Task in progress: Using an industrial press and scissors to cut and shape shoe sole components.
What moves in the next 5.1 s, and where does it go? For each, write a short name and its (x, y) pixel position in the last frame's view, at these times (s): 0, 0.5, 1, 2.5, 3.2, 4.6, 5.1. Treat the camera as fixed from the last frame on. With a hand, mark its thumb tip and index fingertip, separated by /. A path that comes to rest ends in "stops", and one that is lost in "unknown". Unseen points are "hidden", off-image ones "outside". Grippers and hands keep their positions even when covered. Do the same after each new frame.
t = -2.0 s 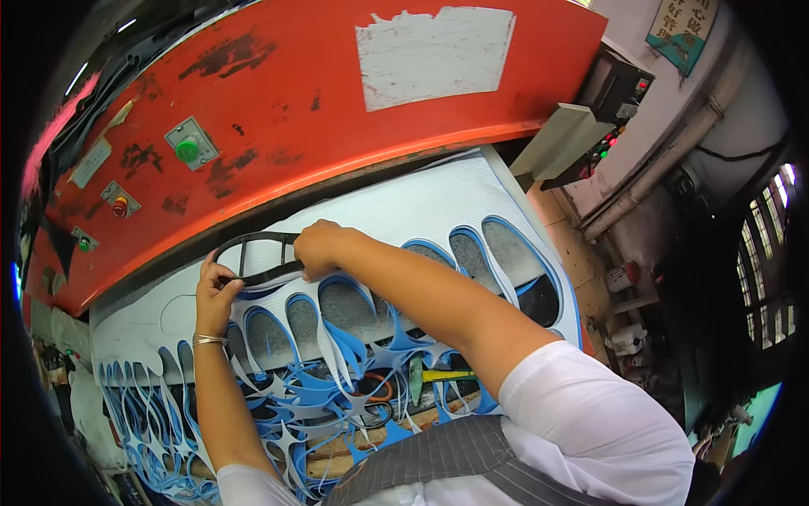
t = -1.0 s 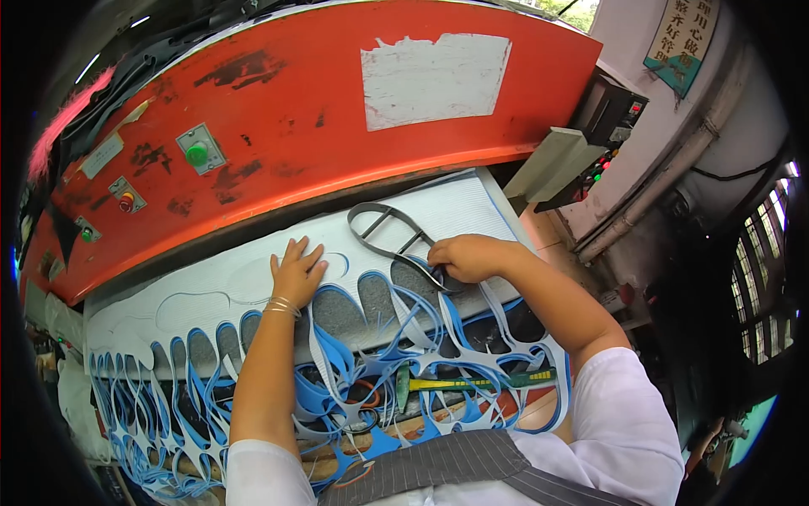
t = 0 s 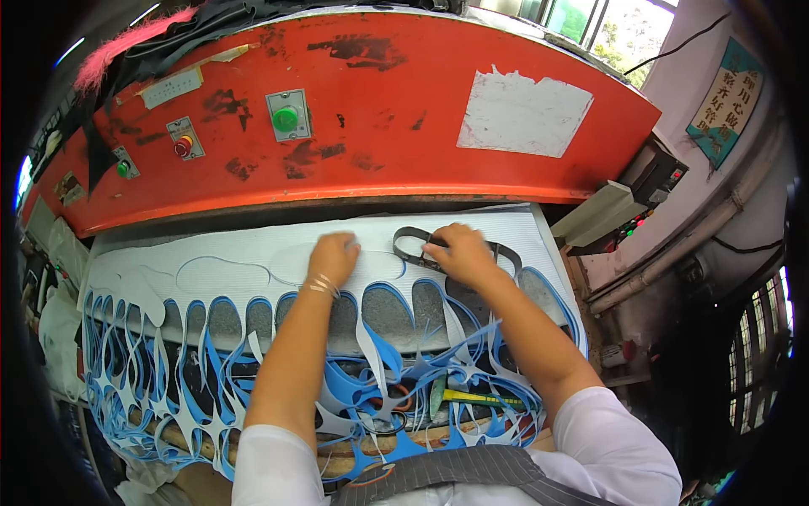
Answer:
black sole-shaped cutting die: (453, 253) (450, 261) (451, 260) (418, 233) (420, 231) hidden hidden
white and blue foam sheet: (310, 278) (322, 289) (321, 297) (330, 296) stops
sliding press tray with wooden handle: (329, 367) (329, 367) (329, 367) (329, 367) (329, 367) (329, 367) (297, 383)
left hand: (359, 247)/(355, 236) (340, 243)/(339, 235) (338, 238)/(345, 222) (376, 238)/(368, 214) (381, 240)/(367, 220) (96, 271)/(73, 270) outside
right hand: (425, 250)/(437, 241) (467, 293)/(485, 238) (468, 292)/(483, 238) (472, 258)/(497, 226) (487, 254)/(505, 222) (234, 271)/(263, 251) outside/(414, 476)

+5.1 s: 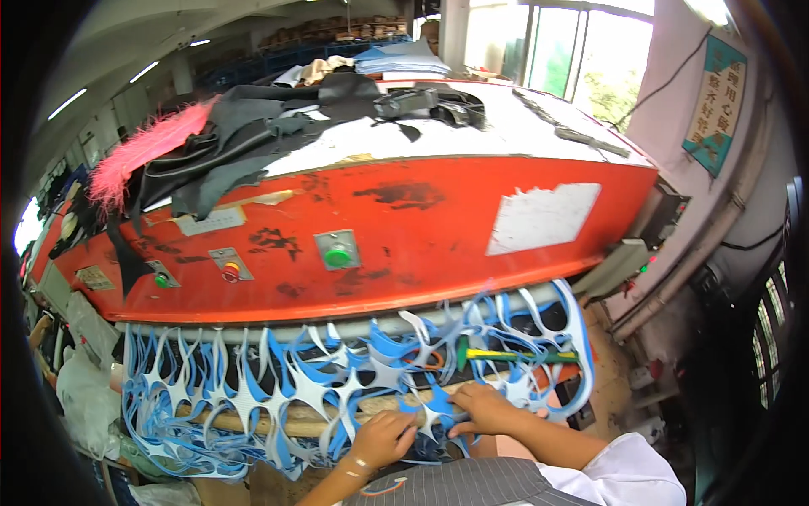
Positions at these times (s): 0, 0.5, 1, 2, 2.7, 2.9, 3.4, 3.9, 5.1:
black sole-shaped cutting die: hidden hidden (474, 239) (473, 283) (384, 221) (465, 93) (534, 77) (539, 86) (539, 86)
white and blue foam sheet: (341, 361) (341, 361) (341, 361) (341, 361) (341, 361) (341, 361) (341, 361) (441, 274) (327, 330)
sliding press tray with wooden handle: (348, 367) (356, 353) (348, 376) stops
bunch of white and blue foam soles: hidden hidden (479, 234) (474, 280) (364, 210) (334, 235) (451, 228) (494, 243) (398, 203)
left hand: (415, 430)/(414, 421) (442, 411)/(428, 398) (433, 258)/(425, 242) (469, 240)/(497, 259) (379, 253)/(370, 233) (330, 255)/(326, 253) (455, 235)/(444, 229) (490, 242)/(486, 235) (401, 200)/(365, 196)
right hand: (452, 434)/(451, 401) (460, 406)/(462, 391) (464, 247)/(467, 242) (502, 294)/(498, 283) (466, 253)/(442, 216) (506, 128)/(510, 101) (551, 83)/(557, 75) (547, 205)/(527, 228) (516, 222)/(526, 186)

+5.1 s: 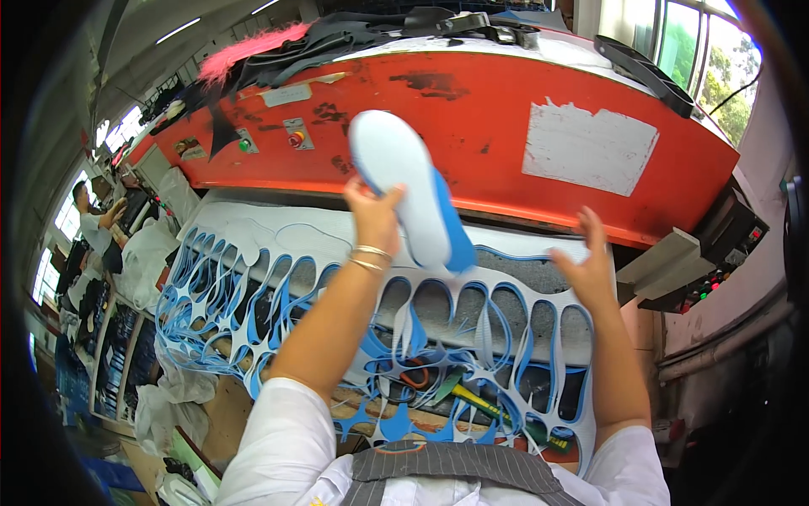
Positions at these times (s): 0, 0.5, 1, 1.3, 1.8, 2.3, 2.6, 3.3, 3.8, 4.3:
bunch of white and blue foam soles: (404, 187) (376, 214) (374, 215) (447, 199) (314, 183) (290, 217) (380, 224) (232, 209) (242, 203) (255, 192)
left hand: (403, 185)/(367, 172) (347, 261)/(361, 265) (352, 231)/(363, 237) (335, 252)/(346, 253) (284, 231)/(286, 233) (275, 229)/(287, 231) (256, 244)/(273, 250) (220, 221)/(235, 221) (214, 219)/(231, 223) (196, 218)/(201, 221)
right hand: (551, 255)/(585, 208) (410, 240)/(387, 198) (376, 244)/(387, 229) (440, 225)/(449, 213) (321, 202)/(325, 182) (293, 230)/(300, 212) (375, 223)/(388, 224) (229, 226)/(236, 219) (241, 221)/(246, 213) (248, 190)/(262, 186)

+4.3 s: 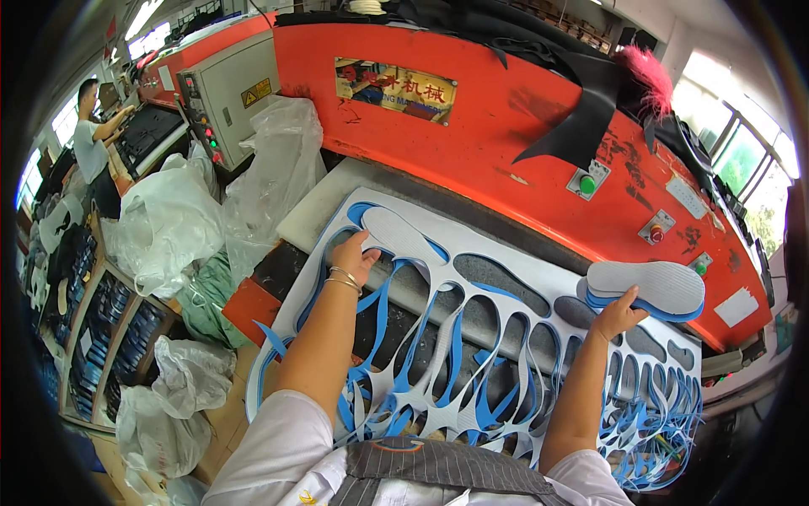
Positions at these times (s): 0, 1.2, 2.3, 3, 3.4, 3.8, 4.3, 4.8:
bunch of white and blue foam soles: (642, 290) (647, 242) outside outside outside outside outside outside
left hand: (364, 230)/(363, 233) (416, 213)/(413, 190) outside outside outside outside outside outside
right hand: (635, 284)/(647, 284) (644, 232)/(645, 224) outside outside outside outside outside outside

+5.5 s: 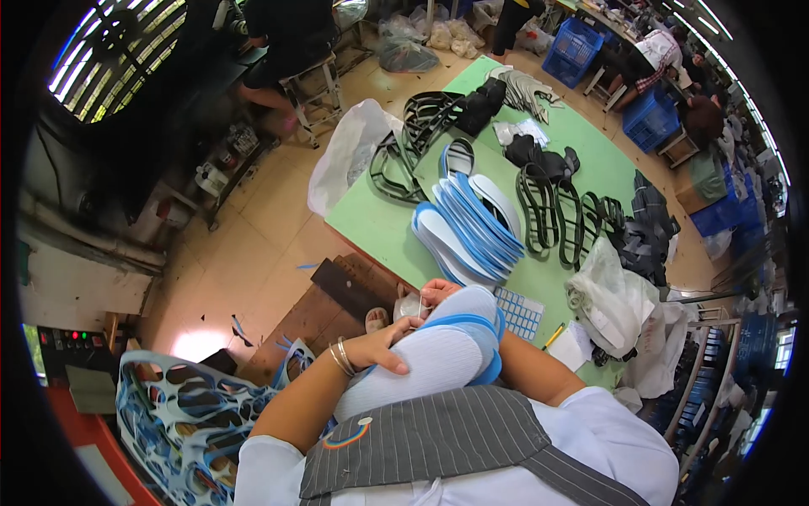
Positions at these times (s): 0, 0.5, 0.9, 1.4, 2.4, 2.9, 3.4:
bunch of white and blue foam soles: (430, 352) (351, 286) (343, 230) (346, 218) stops
tall stack of white and blue foam soles: (470, 230) (470, 230) (470, 230) (462, 209) (455, 227) (442, 237) (425, 241)
left hand: (404, 372)/(426, 328) (344, 271)/(337, 251) (341, 201)/(340, 203) (347, 202)/(333, 193) (437, 224)/(422, 240) (410, 210)/(436, 222) (407, 215)/(421, 229)
right hand: (423, 300)/(417, 300) (356, 250)/(350, 253) (469, 191)/(481, 171) (503, 188)/(506, 179) (463, 212)/(473, 203) (445, 216)/(460, 208) (419, 215)/(438, 205)

